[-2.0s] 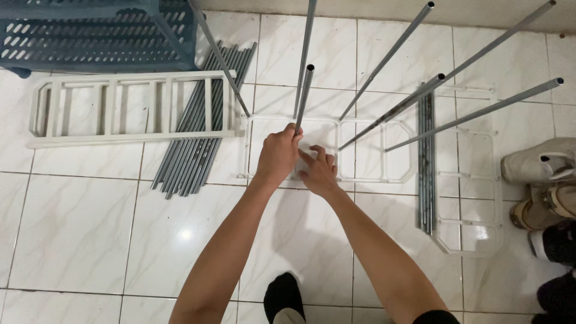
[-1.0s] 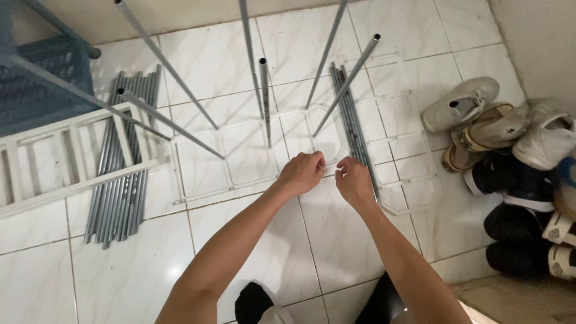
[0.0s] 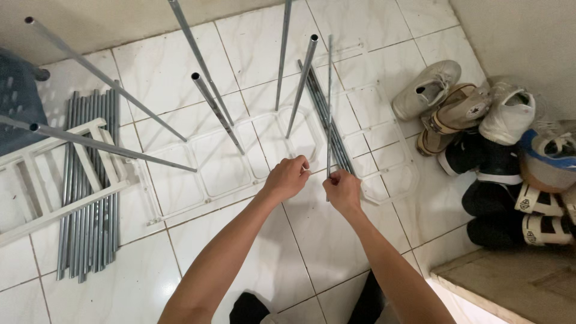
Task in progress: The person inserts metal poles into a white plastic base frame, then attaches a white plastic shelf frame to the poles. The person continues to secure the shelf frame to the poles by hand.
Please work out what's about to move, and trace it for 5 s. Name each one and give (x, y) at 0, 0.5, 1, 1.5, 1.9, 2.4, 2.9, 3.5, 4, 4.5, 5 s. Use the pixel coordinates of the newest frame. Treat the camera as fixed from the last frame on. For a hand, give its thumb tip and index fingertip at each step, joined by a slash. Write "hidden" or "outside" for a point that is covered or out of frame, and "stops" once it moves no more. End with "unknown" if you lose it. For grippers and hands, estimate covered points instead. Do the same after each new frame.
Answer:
gray metal pole: (329, 108) (327, 96) (232, 139) (113, 191) (66, 184) (80, 191) (121, 196) (115, 182) (111, 178) (114, 179) (99, 180)
left hand: (307, 172)/(305, 170) (285, 165)/(282, 158) (198, 199)/(197, 198) (155, 211)/(154, 207) (127, 206)/(124, 200) (124, 199)/(122, 195) (128, 201)/(128, 197) (136, 196)/(133, 192) (129, 197)/(125, 189) (126, 194)/(126, 193) (121, 192)/(114, 186)
right hand: (329, 182)/(332, 181) (278, 174)/(279, 167) (211, 204)/(208, 195) (205, 212)/(200, 208) (194, 212)/(190, 204) (174, 226)/(163, 192) stops

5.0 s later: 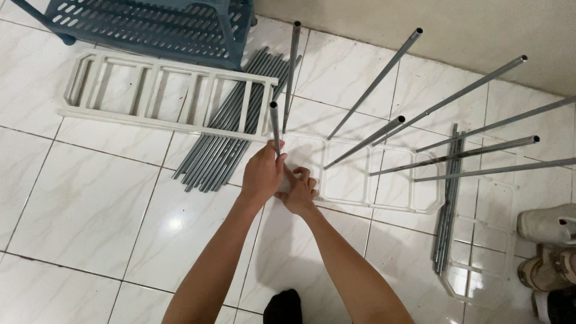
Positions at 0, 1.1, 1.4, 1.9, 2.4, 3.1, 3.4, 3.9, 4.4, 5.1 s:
gray metal pole: (276, 134) (282, 131) (289, 132) (283, 133) (284, 132) (276, 128) (268, 129) (276, 122) stops
left hand: (285, 153)/(282, 145) (286, 152)/(280, 153) (282, 155)/(286, 150) (282, 154)/(282, 154) (282, 154)/(281, 151) (281, 153)/(282, 150) (279, 153)/(281, 148) (284, 150)/(283, 145) (313, 177)/(302, 171) (424, 242)/(426, 230)
right hand: (275, 197)/(281, 166) (278, 198)/(282, 165) (276, 196)/(282, 165) (275, 197)/(282, 164) (278, 197)/(281, 164) (277, 196)/(282, 164) (276, 195)/(282, 164) (286, 196)/(289, 166) (411, 233)/(405, 217) (442, 245)/(443, 244)

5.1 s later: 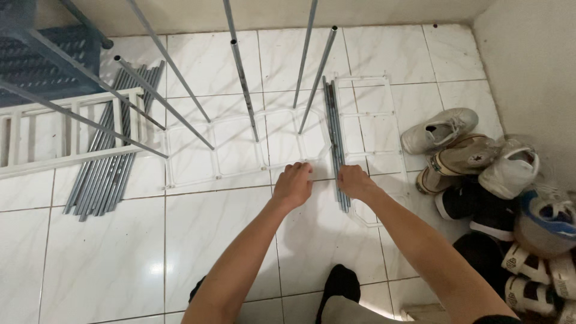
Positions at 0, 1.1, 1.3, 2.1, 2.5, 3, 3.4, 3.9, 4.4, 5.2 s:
gray metal pole: (336, 140) (344, 135) (343, 134) (374, 102) (402, 126) (380, 127) (364, 134) (352, 126) (342, 125) (345, 127)
left hand: (308, 183)/(309, 172) (299, 187)/(300, 171) (299, 188)/(299, 172) (276, 185)/(265, 164) (272, 185)/(266, 163) (272, 184)/(266, 161) (285, 187)/(282, 162) (288, 185)/(285, 162) stops
right hand: (341, 183)/(343, 182) (339, 173)/(346, 173) (338, 170)/(347, 172) (331, 160)/(336, 159) (328, 148)/(332, 148) (320, 152)/(323, 150) (316, 155)/(318, 153) (316, 152)/(318, 151) (313, 154)/(316, 152) (312, 152)/(312, 152)

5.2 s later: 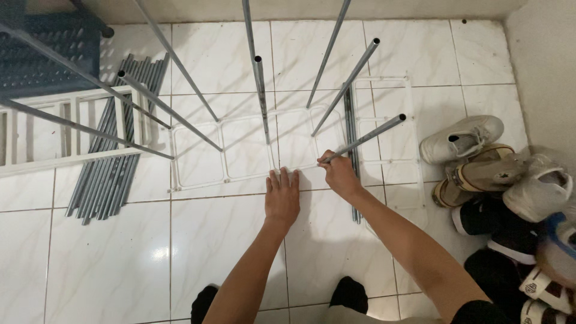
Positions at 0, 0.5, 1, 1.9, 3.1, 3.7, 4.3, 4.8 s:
left hand: (291, 194)/(293, 170) (291, 195)/(293, 169) (290, 195)/(294, 171) (291, 195)/(294, 172) (290, 195)/(296, 170) (291, 196)/(293, 171) (293, 200)/(294, 179) (293, 198)/(292, 185)
right hand: (321, 162)/(321, 163) (321, 164)/(322, 162) (322, 165)/(322, 164) (322, 167)/(322, 165) (323, 165)/(323, 164) (322, 164)/(322, 162) (350, 189)/(358, 187) (349, 188)/(357, 188)

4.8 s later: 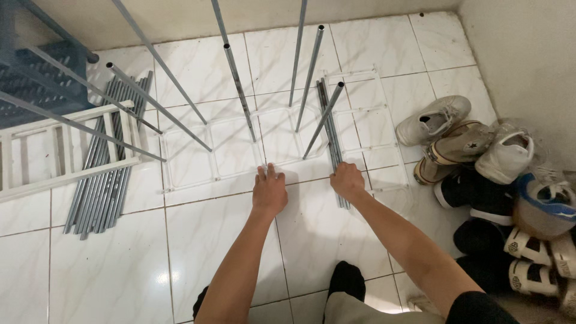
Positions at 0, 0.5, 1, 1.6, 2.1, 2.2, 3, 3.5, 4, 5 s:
gray metal pole: (332, 141) (334, 136) (378, 124) (323, 144) (311, 135) (310, 137) (294, 135) (273, 137) (260, 136) (260, 133)
left hand: (280, 190)/(279, 178) (281, 191)/(279, 179) (274, 189)/(273, 168) (256, 193)/(246, 172) (264, 193)/(252, 170) (266, 192)/(252, 169) (264, 194)/(252, 169) (241, 193)/(242, 169) (238, 193)/(242, 168) (242, 191)/(242, 166)
right hand: (333, 175)/(341, 175) (335, 164)/(341, 152) (331, 164)/(332, 159) (281, 162)/(277, 160) (270, 162)/(269, 161) (271, 162)/(269, 163) (268, 160)/(266, 161) (261, 160)/(260, 159) stops

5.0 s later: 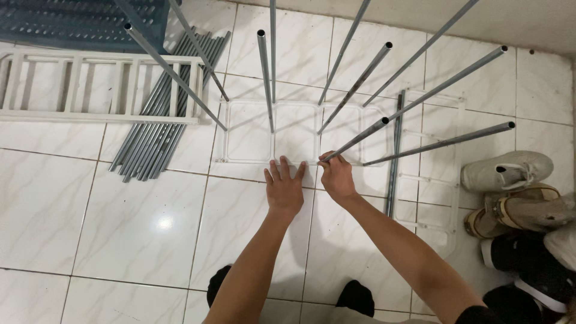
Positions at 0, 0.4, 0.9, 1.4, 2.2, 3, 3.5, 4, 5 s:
gray metal pole with rusty end: hidden hidden (401, 159) (400, 164) (398, 160) (476, 149) (373, 183) (263, 115) (263, 146)
left hand: (295, 186)/(302, 162) (294, 189)/(302, 163) (329, 204)/(331, 181) (343, 211)/(347, 196) (346, 213)/(347, 197) (382, 184)/(392, 179) (310, 192)/(313, 190) (271, 164)/(270, 158) (269, 166)/(272, 164)
right hand: (323, 161)/(323, 159) (323, 166)/(328, 157) (387, 200)/(395, 198) (390, 201)/(398, 204) (390, 194)/(399, 198) (379, 194)/(381, 180) (321, 212)/(316, 198) (293, 193)/(285, 172) (286, 191)/(278, 168)

